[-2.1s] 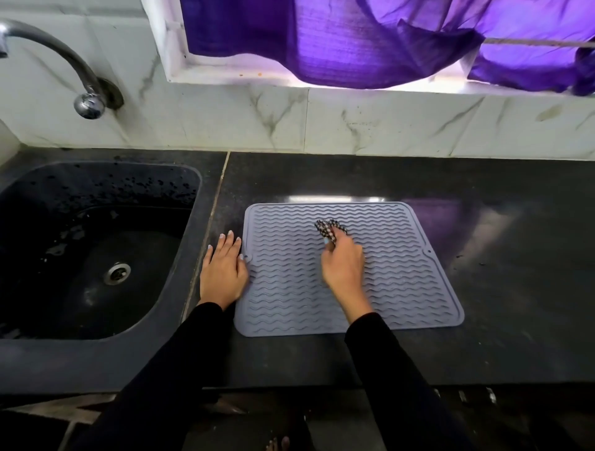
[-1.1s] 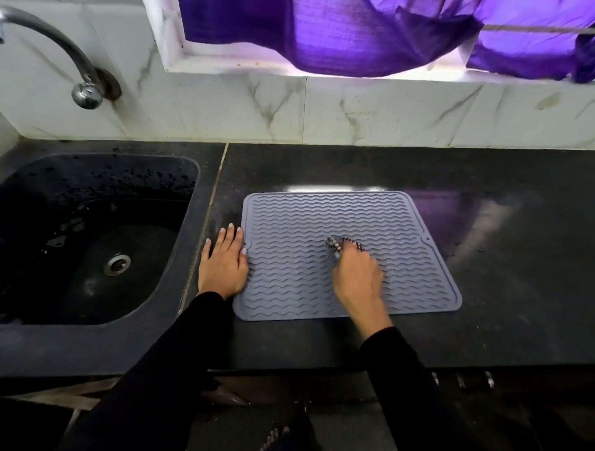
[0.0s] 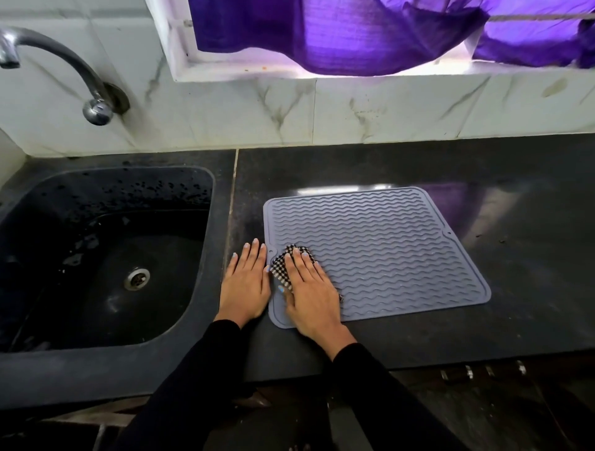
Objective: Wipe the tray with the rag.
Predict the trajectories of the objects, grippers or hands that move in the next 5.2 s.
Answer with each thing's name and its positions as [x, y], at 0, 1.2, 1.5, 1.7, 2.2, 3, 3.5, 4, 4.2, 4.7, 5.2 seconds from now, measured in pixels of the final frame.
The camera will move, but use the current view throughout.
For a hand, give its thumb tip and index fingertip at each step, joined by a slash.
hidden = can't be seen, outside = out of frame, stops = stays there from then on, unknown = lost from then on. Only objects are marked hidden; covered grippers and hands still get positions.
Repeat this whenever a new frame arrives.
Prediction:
black and white checkered rag: [297, 270] [312, 253] [329, 257] [329, 255] [371, 240] [387, 239] [364, 239] [379, 214] [355, 228] [357, 225] [383, 223]
left hand: [266, 268]/[261, 245] [278, 269]/[263, 242] [275, 269]/[263, 243] [275, 268]/[263, 243] [274, 263]/[262, 242] [269, 243]/[252, 224] [271, 241]/[260, 222] [273, 233]/[257, 216] [279, 231]/[265, 212] stops
right hand: [286, 287]/[288, 258] [318, 243]/[311, 241] [315, 263]/[325, 232] [313, 261]/[325, 230] [370, 228]/[366, 225] [393, 227]/[380, 224] [348, 246]/[360, 214] [381, 208]/[381, 202] [342, 227]/[352, 202] [344, 228]/[353, 201] [371, 225]/[381, 198]

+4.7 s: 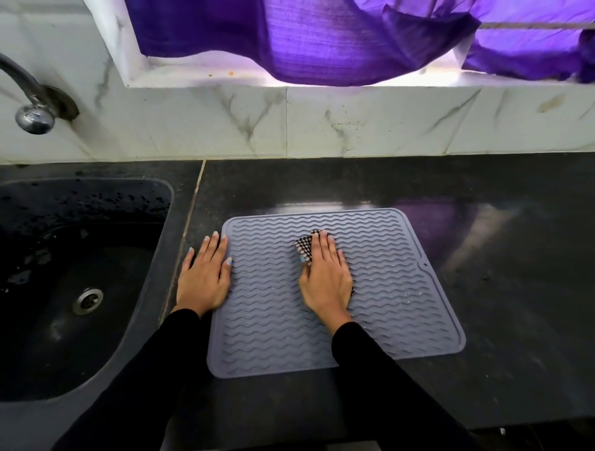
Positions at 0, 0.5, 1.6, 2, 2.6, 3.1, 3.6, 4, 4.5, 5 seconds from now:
black and white checkered rag: [320, 255] [351, 252] [332, 273] [380, 248] [370, 281] [381, 285] [379, 281] [394, 276] [400, 255] [406, 280]
right hand: [306, 259]/[317, 228] [337, 255]/[351, 224] [315, 278]/[329, 241] [380, 249]/[384, 235] [355, 283]/[367, 250] [367, 287]/[382, 253] [367, 279]/[380, 250] [378, 274]/[394, 242] [399, 252]/[404, 237] [390, 279]/[413, 247]

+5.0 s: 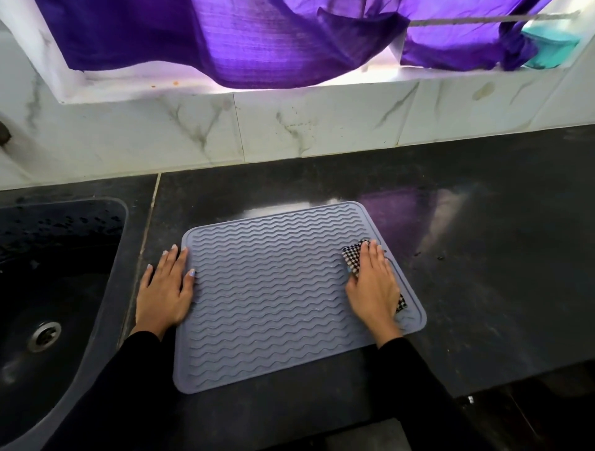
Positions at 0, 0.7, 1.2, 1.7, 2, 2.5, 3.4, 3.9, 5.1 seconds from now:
black and white checkered rag: [368, 270] [352, 241] [354, 246] [291, 262] [290, 261] [245, 252] [213, 273] [208, 282] [286, 255]
left hand: [190, 272]/[182, 248] [187, 272]/[177, 248] [186, 272]/[178, 248] [184, 272]/[177, 247] [185, 272]/[177, 248] [182, 272]/[177, 247] [176, 274]/[179, 244] [184, 274]/[190, 241] [179, 264]/[177, 240]
right hand: [353, 270]/[372, 237] [348, 240]/[358, 223] [342, 248]/[355, 220] [288, 261]/[296, 236] [278, 267]/[290, 234] [245, 257]/[256, 234] [210, 274]/[225, 250] [200, 288]/[211, 254] [289, 240]/[282, 237]

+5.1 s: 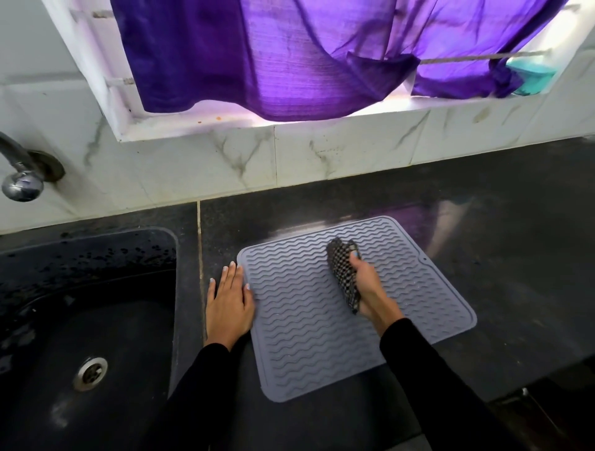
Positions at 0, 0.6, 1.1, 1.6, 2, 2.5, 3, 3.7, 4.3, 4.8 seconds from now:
black and white checkered rag: [343, 271] [345, 279] [364, 291] [335, 301] [389, 281] [282, 302] [363, 299] [294, 320] [287, 345] [378, 316]
right hand: [347, 256]/[335, 254] [341, 286]/[348, 256] [360, 293]/[364, 263] [329, 291]/[323, 295] [378, 283]/[389, 251] [279, 309]/[275, 281] [358, 305]/[361, 273] [293, 321]/[282, 306] [285, 359]/[273, 316] [372, 321]/[379, 286]

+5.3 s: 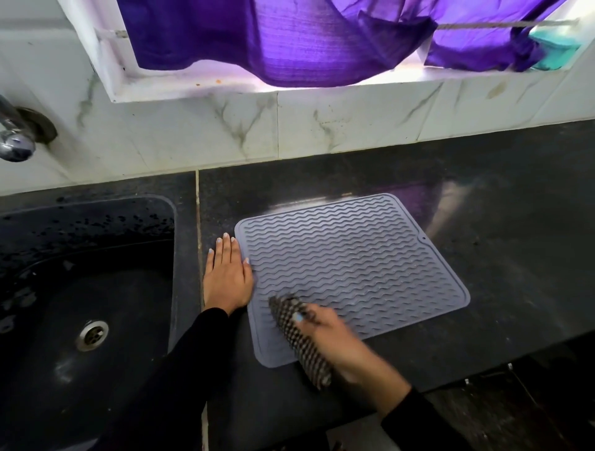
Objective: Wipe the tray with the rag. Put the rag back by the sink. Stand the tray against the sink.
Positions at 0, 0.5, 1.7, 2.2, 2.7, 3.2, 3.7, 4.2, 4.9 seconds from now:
black and white checkered rag: [299, 337] [361, 253] [298, 268] [112, 256] outside outside outside outside outside
right hand: [293, 325]/[281, 320] [350, 250]/[363, 224] [299, 251]/[285, 249] [94, 237]/[115, 242] outside outside [16, 208]/[9, 198] [300, 223]/[306, 212] [426, 237]/[446, 242]

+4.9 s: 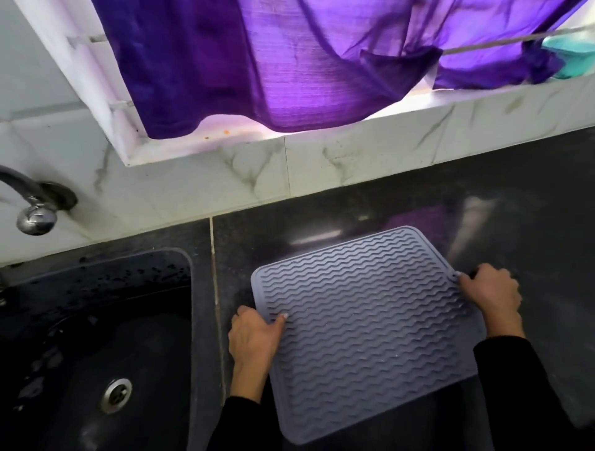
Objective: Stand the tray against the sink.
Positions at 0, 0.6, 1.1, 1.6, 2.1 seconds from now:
grey ribbed silicone tray mat: [367, 325] [365, 322] [288, 274] [248, 269] [254, 278]
left hand: [286, 312]/[248, 315] [278, 317]/[266, 325] [292, 351]/[285, 348] [283, 331]/[282, 343] [277, 362]/[282, 365]
right hand: [457, 274]/[479, 277] [442, 256]/[448, 255] [308, 177]/[303, 171] [244, 195]/[238, 190] [255, 200]/[250, 196]

